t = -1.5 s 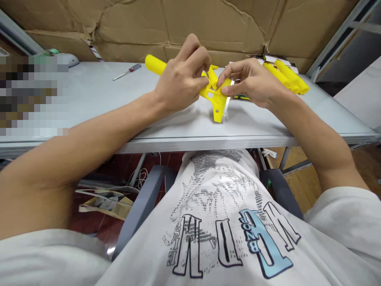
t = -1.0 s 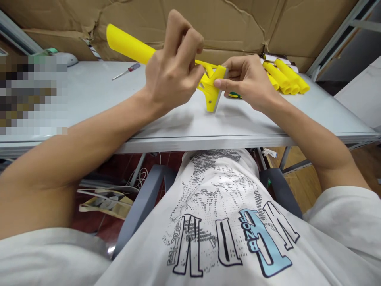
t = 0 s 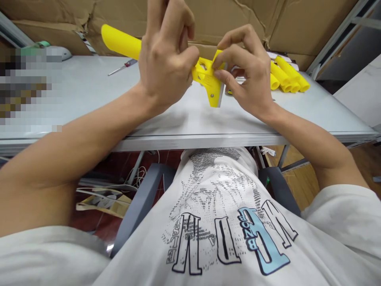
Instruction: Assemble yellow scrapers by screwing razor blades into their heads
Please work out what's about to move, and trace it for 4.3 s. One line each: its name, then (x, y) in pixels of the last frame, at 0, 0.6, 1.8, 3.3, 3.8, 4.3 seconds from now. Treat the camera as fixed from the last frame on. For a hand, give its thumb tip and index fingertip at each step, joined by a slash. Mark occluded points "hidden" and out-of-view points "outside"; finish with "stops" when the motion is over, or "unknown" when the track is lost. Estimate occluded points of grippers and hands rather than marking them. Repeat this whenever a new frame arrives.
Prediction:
yellow scraper with razor blade: (174, 63) (174, 63) (173, 65) (177, 69) (176, 69) (192, 94)
left hand: (186, 54)/(186, 41) (186, 64)/(179, 44) (192, 67)/(182, 43) (191, 65)/(177, 47) (193, 65)/(180, 46) (202, 84)/(206, 90)
right hand: (214, 70)/(213, 71) (212, 69)/(215, 71) (200, 72)/(218, 62) (214, 81)/(201, 59) (215, 81)/(209, 59) (216, 94)/(214, 89)

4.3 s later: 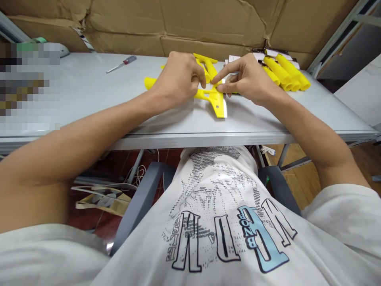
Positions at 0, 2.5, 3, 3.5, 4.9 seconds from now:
yellow scraper with razor blade: (192, 92) (195, 105) (195, 105) (198, 104) (170, 56)

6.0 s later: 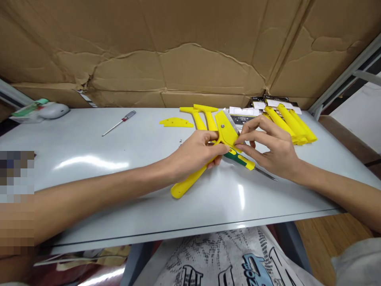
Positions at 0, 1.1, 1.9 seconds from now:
yellow scraper with razor blade: (208, 159) (212, 149) (195, 142)
left hand: (230, 153)/(223, 155) (230, 152)/(230, 152) (214, 145)/(207, 149)
right hand: (237, 143)/(235, 145) (227, 156)/(241, 138) (234, 163)/(226, 144)

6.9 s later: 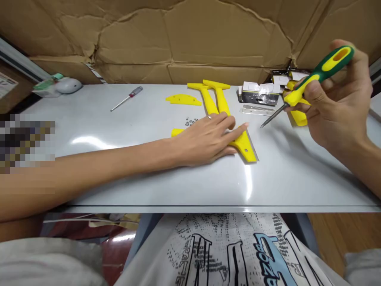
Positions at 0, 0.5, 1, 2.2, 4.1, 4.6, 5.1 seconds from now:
green and yellow screwdriver: (308, 84) (284, 91) (270, 92) (292, 76) (277, 84) (273, 89) (271, 94)
left hand: (235, 150)/(242, 128) (210, 140)/(223, 137) (211, 139)/(226, 138) (210, 137)/(224, 136) (210, 141)/(221, 138) (214, 142)/(217, 136) (211, 142)/(218, 136)
right hand: (300, 95)/(331, 47) (271, 118)/(307, 51) (264, 117)/(294, 34) (277, 108)/(326, 16) (293, 116)/(344, 23) unknown

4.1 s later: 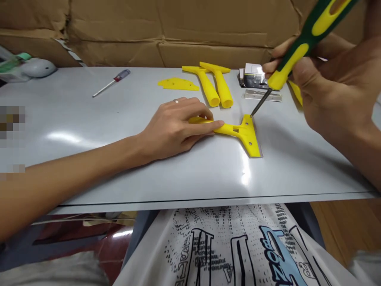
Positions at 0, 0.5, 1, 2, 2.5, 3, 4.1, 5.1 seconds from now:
green and yellow screwdriver: (295, 54) (288, 63) (283, 71) (280, 75) (278, 78) (283, 74) (287, 69) hidden
left hand: (212, 130)/(224, 127) (216, 131)/(219, 125) (213, 131)/(220, 125) (211, 129)/(220, 122) (211, 128)/(221, 124) (210, 130)/(220, 125) (212, 136)/(234, 130) (206, 124)/(224, 123)

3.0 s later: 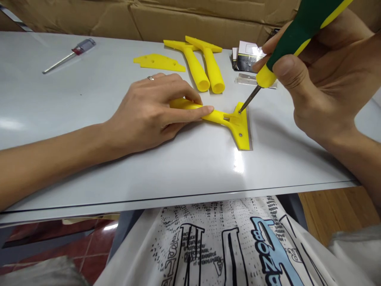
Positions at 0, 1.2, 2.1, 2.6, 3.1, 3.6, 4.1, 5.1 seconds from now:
yellow scraper with razor blade: (210, 114) (217, 120) (209, 112) (207, 110) (208, 111) (210, 114) (214, 120) (217, 122)
green and yellow screwdriver: (285, 48) (288, 41) hidden hidden (278, 48) (278, 54) (284, 47) hidden
left hand: (199, 118)/(210, 113) (201, 125)/(226, 118) (194, 112)/(215, 111) (197, 111)/(212, 108) (198, 109)/(211, 108) (198, 114)/(219, 118) (207, 124)/(221, 123) (213, 126)/(225, 125)
right hand: (294, 80)/outside (262, 77)/(289, 27) unknown

